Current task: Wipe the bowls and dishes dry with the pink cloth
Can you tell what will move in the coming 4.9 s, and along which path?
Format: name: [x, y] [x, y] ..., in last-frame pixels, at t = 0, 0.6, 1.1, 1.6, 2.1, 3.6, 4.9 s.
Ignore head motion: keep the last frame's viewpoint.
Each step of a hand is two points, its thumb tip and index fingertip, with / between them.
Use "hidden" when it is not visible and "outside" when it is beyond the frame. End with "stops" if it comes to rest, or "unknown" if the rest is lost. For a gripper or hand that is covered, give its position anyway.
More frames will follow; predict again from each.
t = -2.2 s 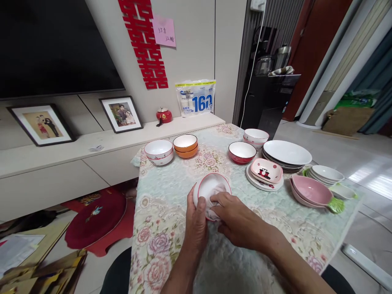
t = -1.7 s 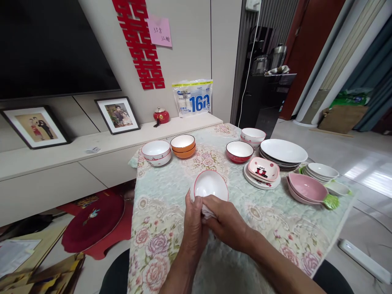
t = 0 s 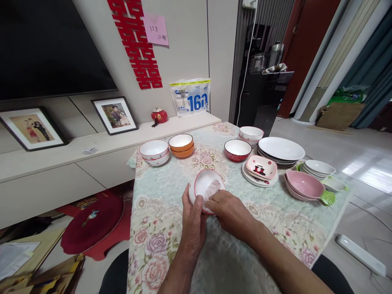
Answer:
white bowl with red rim: [207, 190] [205, 190] [206, 190] [201, 190] [212, 195] [220, 199] [218, 205]
pink cloth: [212, 192] [212, 192] [210, 198] [211, 187] [233, 192] [233, 187] [224, 179]
left hand: [200, 193]/[192, 183] [197, 194]/[195, 186] [198, 194]/[194, 184] [191, 192]/[194, 183] [199, 194]/[199, 183] [230, 217]/[210, 185] [219, 208]/[199, 184]
right hand: [216, 209]/[211, 213] [216, 207]/[209, 213] [212, 214]/[205, 216] [215, 209]/[209, 205] [230, 175]/[221, 181] [229, 182]/[227, 185] [228, 187]/[221, 184]

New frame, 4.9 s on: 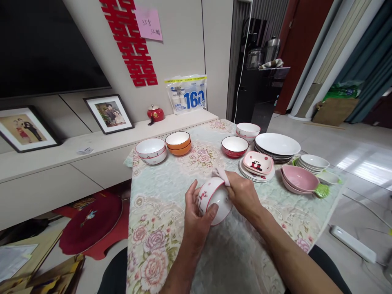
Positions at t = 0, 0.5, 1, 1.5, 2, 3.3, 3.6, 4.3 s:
white bowl with red rim: [215, 201] [209, 202] [212, 201] [205, 199] [217, 195] [207, 198] [208, 188] [215, 197]
pink cloth: [221, 176] [216, 174] [221, 175] [221, 179] [231, 186] [211, 173] [192, 194] [220, 169]
left hand: [216, 203]/[196, 181] [209, 201]/[191, 183] [211, 199]/[194, 182] [199, 196]/[189, 183] [212, 199]/[190, 181] [202, 197]/[205, 195] [203, 200]/[201, 198] [201, 196]/[206, 195]
right hand: [225, 183]/[218, 181] [219, 183]/[212, 180] [223, 184]/[218, 182] [217, 184]/[217, 186] [228, 184]/[228, 187] [218, 183]/[207, 172] [195, 214]/[187, 201] [226, 172]/[219, 176]

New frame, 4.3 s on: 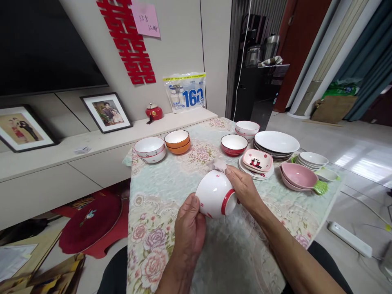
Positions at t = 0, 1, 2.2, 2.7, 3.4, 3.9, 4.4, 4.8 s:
white bowl with red rim: [215, 194] [220, 198] [212, 190] [218, 198] [229, 205] [225, 200] [219, 196] [214, 192]
pink cloth: [220, 167] hidden [193, 197] [223, 174] [227, 178] [220, 173] [192, 200] [221, 171]
left hand: [201, 193]/[206, 193] [202, 193]/[207, 190] [216, 203]/[215, 201] [219, 207]/[219, 197] [229, 214]/[223, 215] [230, 218]/[224, 206] unknown
right hand: [226, 169]/[219, 174] [227, 167]/[227, 178] [201, 212]/[189, 208] [224, 171]/[224, 182] [230, 169]/[228, 184] [227, 172]/[221, 176] [199, 206]/[187, 198] [226, 170]/[218, 165]

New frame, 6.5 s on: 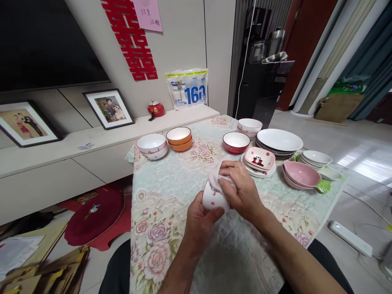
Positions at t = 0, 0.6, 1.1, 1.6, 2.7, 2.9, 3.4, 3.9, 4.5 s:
white bowl with red rim: [216, 194] [231, 203] [230, 197] hidden [228, 202] [234, 206] [234, 198] [231, 198] [227, 197]
pink cloth: [216, 176] [247, 185] [229, 170] [205, 198] [228, 178] [238, 183] [239, 171] [233, 171] [226, 171]
left hand: [225, 207]/[219, 196] [230, 223]/[226, 201] [234, 222]/[229, 200] [228, 214]/[222, 206] [234, 220]/[228, 207] [239, 227]/[231, 215] [238, 230]/[231, 206] unknown
right hand: [222, 179]/[216, 177] [234, 168]/[238, 177] [232, 167]/[228, 171] [210, 194]/[203, 195] [229, 172]/[223, 174] [230, 170]/[230, 179] [236, 162]/[234, 172] [202, 200]/[200, 203] [231, 166]/[224, 171]

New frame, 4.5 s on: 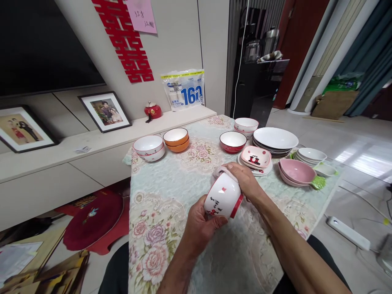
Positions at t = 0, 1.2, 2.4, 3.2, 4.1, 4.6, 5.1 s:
white bowl with red rim: [224, 197] [228, 202] [206, 193] [196, 188] [207, 190] [214, 185] [214, 186]
pink cloth: [222, 171] [227, 178] [204, 179] [206, 172] [209, 178] [218, 188] [213, 201]
left hand: [230, 217]/[223, 202] [231, 223]/[226, 208] [215, 202]/[211, 188] [197, 190]/[196, 175] [214, 206]/[214, 212] [208, 200]/[204, 188] [205, 189]/[201, 185]
right hand: [226, 166]/[221, 171] [226, 168]/[223, 177] [212, 184]/[202, 174] [211, 184]/[203, 179] [219, 180]/[212, 178] [222, 204]/[218, 203] [214, 206]/[210, 208]

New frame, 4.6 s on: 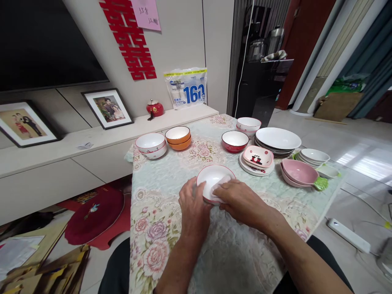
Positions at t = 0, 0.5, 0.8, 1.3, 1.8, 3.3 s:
white bowl with red rim: [216, 184] [217, 184] [216, 189] [214, 192] [215, 187] [200, 185]
pink cloth: [220, 187] [215, 199] [217, 193] [213, 185] [209, 188] [199, 195]
left hand: [210, 199]/[206, 187] [207, 187]/[203, 183] [208, 190]/[204, 179] [206, 188]/[203, 176] [206, 190]/[197, 174] [190, 185]/[185, 177]
right hand: [224, 202]/[219, 201] [216, 204]/[212, 206] [216, 193]/[211, 190] [220, 187]/[212, 182] [208, 195]/[206, 196] [209, 204]/[201, 206]

